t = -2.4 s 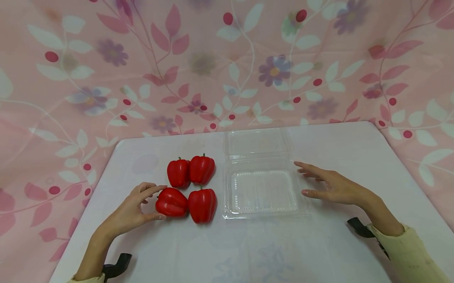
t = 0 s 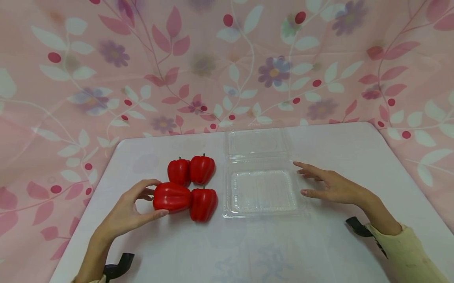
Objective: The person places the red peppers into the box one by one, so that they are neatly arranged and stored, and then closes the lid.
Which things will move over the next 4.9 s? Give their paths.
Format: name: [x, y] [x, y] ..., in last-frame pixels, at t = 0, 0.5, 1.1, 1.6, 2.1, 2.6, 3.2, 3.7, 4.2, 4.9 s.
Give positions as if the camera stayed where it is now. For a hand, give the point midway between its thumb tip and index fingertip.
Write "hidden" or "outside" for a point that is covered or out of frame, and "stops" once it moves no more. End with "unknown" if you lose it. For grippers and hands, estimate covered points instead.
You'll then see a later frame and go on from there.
red bell pepper: [172, 197] [191, 189] [210, 182] [228, 180] [244, 184] [256, 185] [272, 189] [278, 193] [280, 195] [284, 196]
left hand: [161, 199] [181, 191] [199, 185] [218, 183] [235, 187] [249, 188] [266, 192] [272, 195] [275, 196] [278, 196]

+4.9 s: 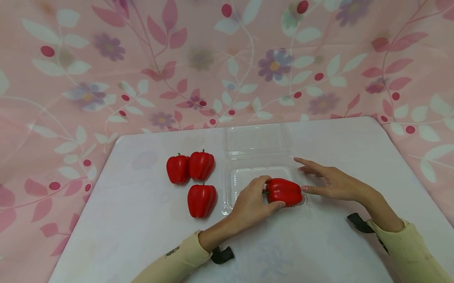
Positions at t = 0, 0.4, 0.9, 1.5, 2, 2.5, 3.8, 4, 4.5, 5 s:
left hand: [278, 193] [275, 192] [268, 190] [252, 189] [235, 190] [217, 190] [192, 190] [191, 193] [190, 196] [190, 196]

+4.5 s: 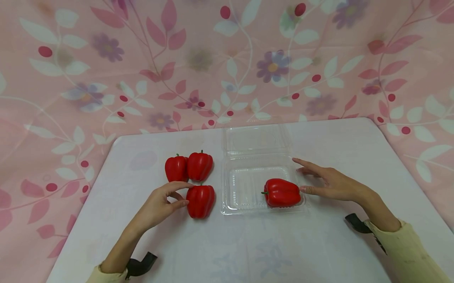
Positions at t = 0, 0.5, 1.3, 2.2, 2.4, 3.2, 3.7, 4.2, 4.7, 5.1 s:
red bell pepper: [201, 201] [201, 200] [201, 198] [204, 197] [204, 197] [205, 197] [204, 197] [198, 195] [197, 190] [201, 188]

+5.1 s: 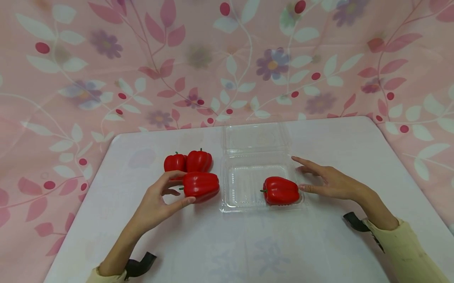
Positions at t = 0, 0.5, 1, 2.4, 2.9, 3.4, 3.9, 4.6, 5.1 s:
red bell pepper: [201, 185] [211, 185] [224, 185] [244, 190] [246, 191] stops
left hand: [188, 188] [197, 188] [211, 187] [236, 192] [238, 193] [238, 194] [238, 197] [234, 193] [221, 187]

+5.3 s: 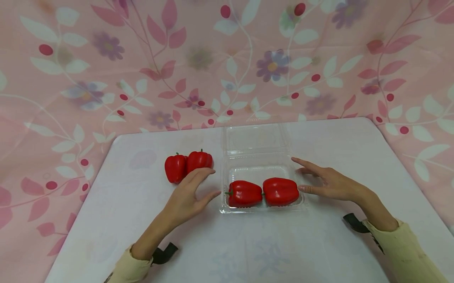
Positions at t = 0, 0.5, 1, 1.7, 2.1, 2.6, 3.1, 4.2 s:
left hand: [215, 186] [200, 182] [186, 177] [174, 170] [171, 169] [170, 168] [169, 167] [166, 168]

